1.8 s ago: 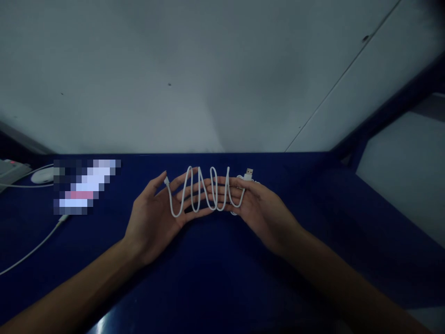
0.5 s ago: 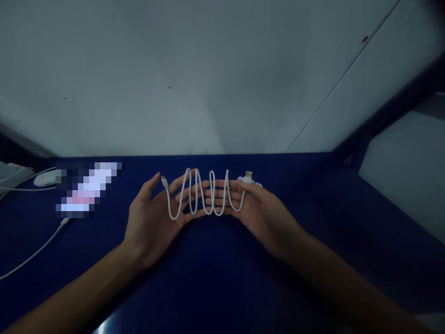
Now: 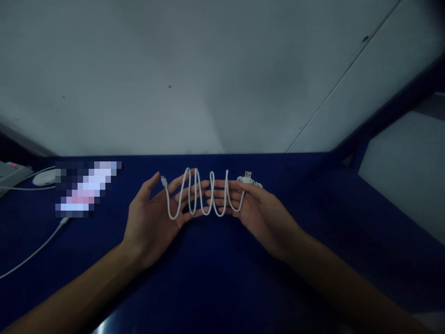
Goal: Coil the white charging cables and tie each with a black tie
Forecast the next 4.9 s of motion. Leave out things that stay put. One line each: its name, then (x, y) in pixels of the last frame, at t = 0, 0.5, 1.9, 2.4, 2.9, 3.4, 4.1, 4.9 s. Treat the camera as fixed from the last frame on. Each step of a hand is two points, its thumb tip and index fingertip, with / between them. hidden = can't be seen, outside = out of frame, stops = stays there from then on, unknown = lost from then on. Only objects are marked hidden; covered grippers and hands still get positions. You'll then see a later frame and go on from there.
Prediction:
right hand: (230, 177)/(211, 182) (230, 177)/(212, 182) (227, 180)/(216, 192) (228, 179)/(214, 188) (228, 179)/(213, 188) (232, 175)/(213, 182) (236, 173)/(219, 180) (235, 176)/(217, 182)

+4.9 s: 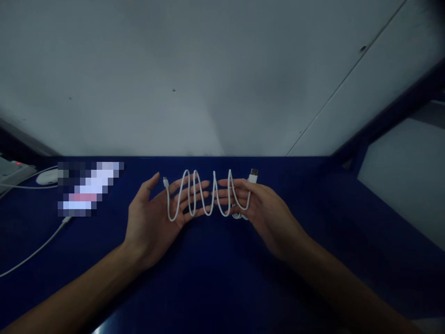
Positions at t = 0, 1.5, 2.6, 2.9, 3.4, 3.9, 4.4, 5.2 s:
white charging cable: (208, 195) (207, 195) (204, 204) (204, 206) (201, 206) (203, 211) (203, 213) (209, 211)
left hand: (167, 175)/(192, 173) (194, 189)/(194, 168) (201, 192)/(214, 183) (203, 193)/(217, 185) (202, 192)/(213, 181) (207, 199)/(214, 213) (199, 196)/(206, 229) (207, 203)/(219, 225)
right hand: (236, 178)/(219, 183) (233, 178)/(214, 190) (208, 207)/(201, 201) (207, 212)/(203, 201) (213, 201)/(203, 190) (206, 209)/(211, 184) (205, 214)/(209, 187) (207, 218)/(207, 191)

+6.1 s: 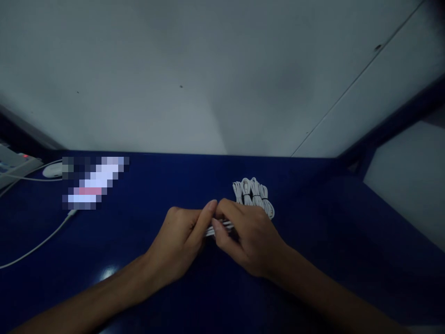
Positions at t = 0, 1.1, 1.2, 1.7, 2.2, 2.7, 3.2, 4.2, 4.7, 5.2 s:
white charging cable: (216, 227) (221, 227) (222, 229) (227, 226) (228, 229) (229, 226) (177, 166) (216, 202) (215, 202) (208, 201)
left hand: (217, 204)/(203, 248) (226, 214)/(230, 246) (228, 217)/(223, 250) (228, 218)/(232, 249) (234, 225)/(217, 255) (233, 223)/(231, 250) (186, 167)/(182, 187) (220, 202)/(213, 221) (216, 199)/(211, 223) (206, 187)/(199, 220)
right hand: (214, 223)/(215, 231) (226, 201)/(237, 229) (227, 202)/(239, 230) (226, 202)/(240, 228) (226, 206)/(240, 230) (223, 201)/(237, 228) (220, 202)/(215, 195) (224, 202)/(221, 206) (224, 204)/(216, 209) (215, 211)/(215, 208)

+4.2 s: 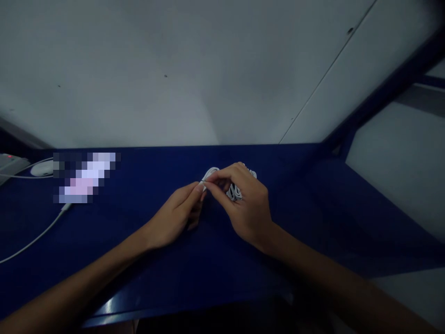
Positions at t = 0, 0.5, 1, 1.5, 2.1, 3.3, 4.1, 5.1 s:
white charging cable: (204, 184) (203, 184) (195, 183) (211, 212) (205, 185) (202, 184) (201, 194) (201, 187)
black twist tie: hidden (203, 186) (195, 186) (212, 204) hidden (204, 185) (204, 182) (209, 184)
left hand: (207, 184)/(203, 203) (204, 181)/(201, 204) (193, 170)/(188, 201) (213, 204)/(197, 226) (206, 182)/(207, 205) (203, 183)/(206, 174) (205, 180)/(207, 165) (206, 190)/(209, 170)
right hand: (210, 183)/(207, 186) (210, 185)/(203, 190) (202, 191)/(202, 188) (213, 202)/(216, 205) (210, 187)/(203, 193) (209, 185)/(208, 189) (212, 185)/(205, 186) (210, 182)/(213, 193)

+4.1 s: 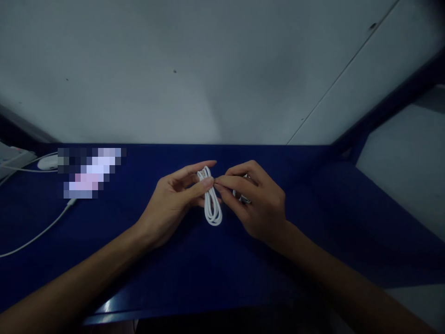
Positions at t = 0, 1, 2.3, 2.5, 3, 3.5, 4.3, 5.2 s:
white charging cable: (210, 194) (211, 187) (212, 193) (212, 194) (215, 193) (213, 193) (213, 195) (212, 185)
left hand: (215, 180)/(216, 164) (216, 190)/(220, 169) (214, 183)/(217, 165) (215, 184)/(217, 166) (213, 187)/(224, 174) (211, 188)/(217, 188) (214, 186)/(225, 186) (215, 193)/(219, 180)
right hand: (222, 185)/(215, 186) (219, 182)/(222, 193) (220, 187)/(218, 190) (218, 188)/(218, 191) (222, 187)/(223, 192) stops

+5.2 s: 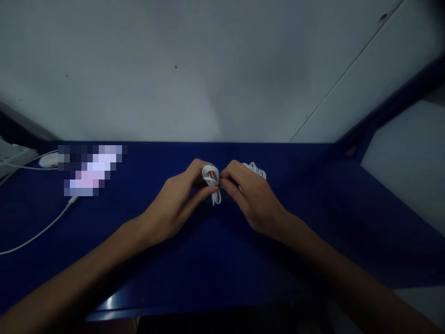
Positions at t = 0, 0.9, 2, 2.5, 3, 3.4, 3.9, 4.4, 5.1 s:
white charging cable: (213, 183) (219, 188) (215, 177) (223, 185) (212, 175) (214, 177) (218, 182) (210, 175) (211, 181)
left hand: (216, 191)/(220, 178) (214, 194)/(217, 168) (218, 183)/(219, 164) (209, 188)/(230, 172) (214, 176)/(213, 159) (216, 182)/(216, 161) (219, 189)/(223, 177) (213, 176)/(214, 158) (212, 178)/(216, 164)
right hand: (220, 181)/(224, 190) (221, 176)/(224, 192) (224, 178)/(223, 184) (220, 183)/(220, 189) (227, 177)/(223, 177) (227, 179)/(226, 185) (219, 186)/(227, 191) (224, 179)/(221, 178) (224, 182)/(218, 183)

